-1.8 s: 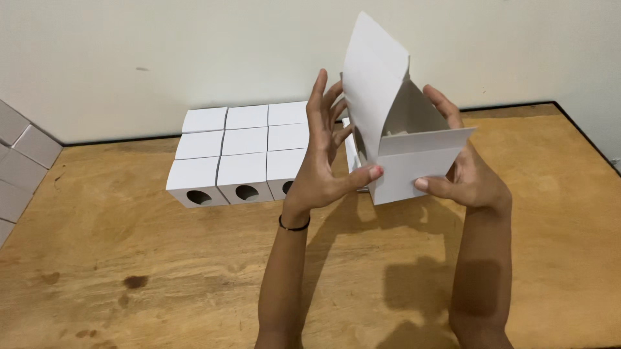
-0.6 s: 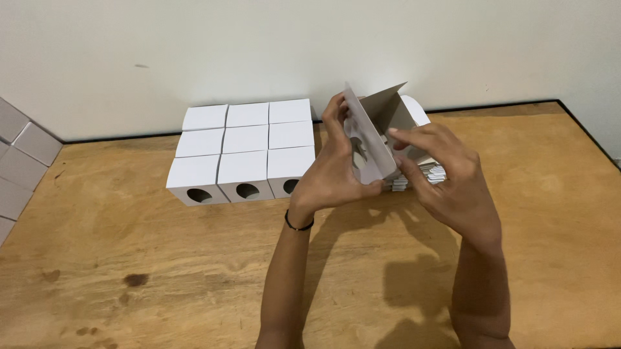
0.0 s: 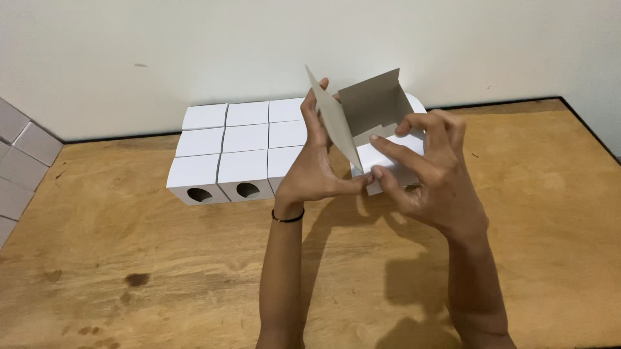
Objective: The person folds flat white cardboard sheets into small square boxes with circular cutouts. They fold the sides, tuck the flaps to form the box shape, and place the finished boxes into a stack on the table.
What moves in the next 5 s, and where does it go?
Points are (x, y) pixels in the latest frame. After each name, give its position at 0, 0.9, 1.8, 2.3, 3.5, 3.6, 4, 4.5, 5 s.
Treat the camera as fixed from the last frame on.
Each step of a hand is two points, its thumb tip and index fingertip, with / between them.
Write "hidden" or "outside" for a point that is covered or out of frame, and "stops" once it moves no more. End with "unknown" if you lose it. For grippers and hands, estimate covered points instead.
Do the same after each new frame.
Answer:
white cardboard box with round cutout: (378, 136) (375, 154) (371, 153) (368, 151) (366, 158) (365, 161) (383, 185) (381, 197) (381, 193)
left hand: (374, 176)/(325, 81) (374, 188)/(335, 89) (374, 191)/(328, 89) (371, 187)/(324, 88) (355, 192)/(323, 83) (351, 196)/(322, 83) (355, 226)/(361, 101) (357, 230)/(377, 130) (363, 221)/(387, 131)
right hand: (375, 162)/(374, 142) (381, 184)/(377, 181) (373, 183)/(379, 182) (383, 172)/(386, 176) (392, 182)/(385, 179) (388, 188)/(385, 188) (401, 143)/(419, 112) (394, 166)/(391, 174) (398, 167)/(385, 165)

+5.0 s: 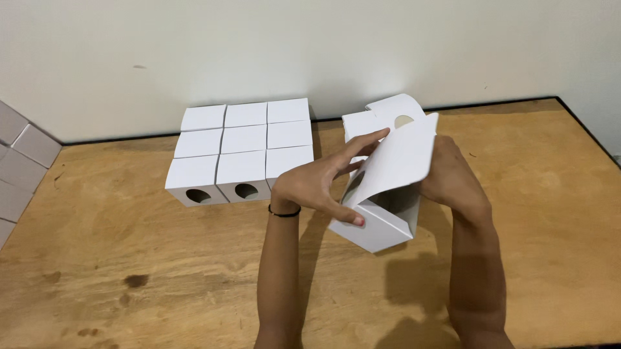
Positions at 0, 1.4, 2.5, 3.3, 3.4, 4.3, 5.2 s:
white cardboard box with round cutout: (380, 194) (379, 184) (366, 175) (362, 169) (358, 167) (392, 163) (394, 157)
left hand: (362, 222)/(386, 132) (364, 184)/(389, 124) (346, 194)/(359, 117) (331, 186)/(350, 106) (308, 176)/(341, 108) (357, 181)/(354, 117) (350, 138)/(372, 116)
right hand: (397, 168)/(384, 166) (416, 149)/(414, 139) (422, 161)/(429, 168) (406, 151)/(406, 151) (422, 155)/(409, 131) (417, 193)/(433, 120) (406, 187)/(436, 139)

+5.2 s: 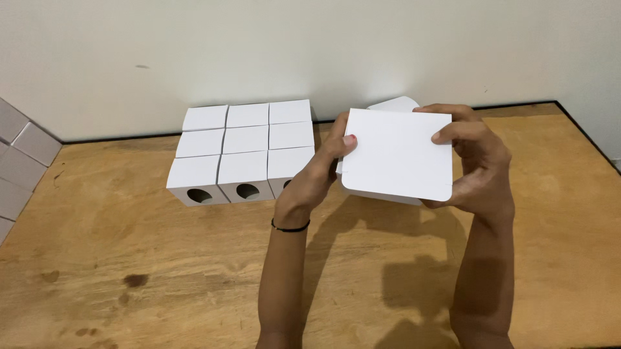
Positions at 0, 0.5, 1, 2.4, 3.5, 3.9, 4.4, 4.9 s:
white cardboard box with round cutout: (396, 157) (400, 160) (399, 150) (392, 152) (395, 152) (391, 147) (389, 147) (381, 156)
left hand: (353, 138)/(375, 116) (358, 152)/(366, 113) (383, 158)/(383, 123) (377, 146)/(388, 155) (381, 143)/(376, 155) (366, 134)/(362, 142) (371, 138)/(368, 138) (357, 124)/(362, 123)
right hand: (408, 188)/(439, 140) (483, 226)/(446, 109) (429, 155)/(433, 140) (398, 151)/(401, 152) (416, 137)/(418, 148) (433, 126)/(423, 133) (450, 125)/(418, 129) (417, 168)/(430, 97)

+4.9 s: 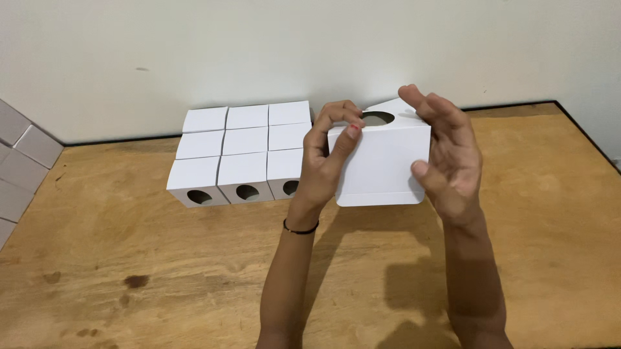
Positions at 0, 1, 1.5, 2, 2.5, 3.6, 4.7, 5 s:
white cardboard box with round cutout: (379, 157) (388, 160) (393, 159) (400, 167) (399, 167) (391, 170) stops
left hand: (355, 125)/(360, 124) (377, 170)/(377, 128) (384, 170)/(380, 135) (390, 148)/(393, 143) (393, 150)/(391, 148) (397, 162)/(383, 161) (384, 154)/(379, 150) (392, 155)/(386, 151)
right hand: (415, 169)/(428, 98) (417, 170)/(406, 137) (407, 168)/(406, 141) (403, 158)/(408, 145) (405, 153)/(403, 150) (434, 156)/(428, 166) (404, 155)/(405, 150) (396, 155)/(402, 153)

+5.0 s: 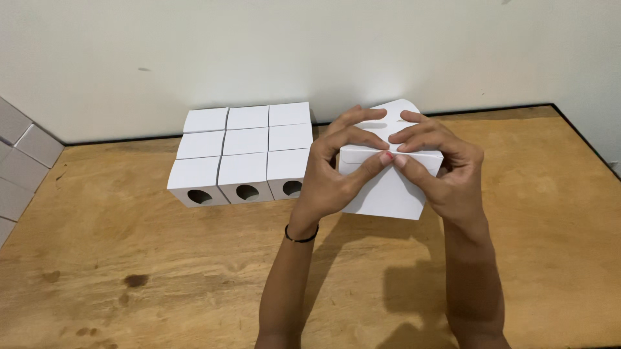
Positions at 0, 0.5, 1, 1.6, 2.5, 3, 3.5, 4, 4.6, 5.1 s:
white cardboard box with round cutout: (388, 169) (381, 167) (400, 158) (391, 169) (387, 171) (395, 173) (402, 165) (396, 153) (384, 118) (376, 123)
left hand: (391, 154)/(386, 150) (383, 160)/(381, 146) (383, 172)/(365, 102) (374, 186)/(362, 103) (376, 185)/(372, 115) (385, 181)/(388, 134) (377, 157)/(376, 115) (358, 133)/(358, 116) (403, 169)/(355, 79) (344, 137)/(330, 83)
right hand: (396, 155)/(401, 153) (388, 159)/(390, 151) (415, 151)/(427, 112) (421, 146)/(425, 138) (424, 160)/(415, 155) (410, 159)/(403, 145) (425, 146)/(421, 131) (431, 138)/(436, 115) (386, 154)/(428, 93) (418, 124)/(425, 84)

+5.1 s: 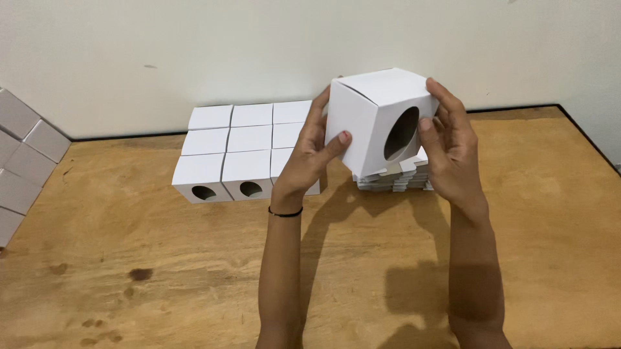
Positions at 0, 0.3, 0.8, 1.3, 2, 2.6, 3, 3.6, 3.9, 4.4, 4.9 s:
white cardboard box with round cutout: (380, 121) (387, 111) (245, 99) (189, 93) (182, 87) (175, 88) (174, 88) (173, 86) (177, 88) (193, 79) (193, 79)
left hand: (348, 135)/(335, 81) (341, 125)/(342, 89) (271, 129)/(264, 84) (219, 117)/(211, 94) (217, 115)/(206, 95) (214, 123)/(200, 98) (211, 130)/(197, 103) (210, 128)/(192, 102) (212, 130)/(193, 103) (230, 104)/(236, 99) (355, 97)/(362, 89)
right hand: (423, 123)/(430, 83) (417, 123)/(439, 77) (329, 120)/(339, 86) (253, 109)/(255, 85) (251, 114)/(251, 74) (244, 117)/(234, 84) (240, 124)/(230, 83) (242, 122)/(229, 82) (247, 122)/(238, 78) (274, 116)/(270, 103) (375, 99)/(375, 82)

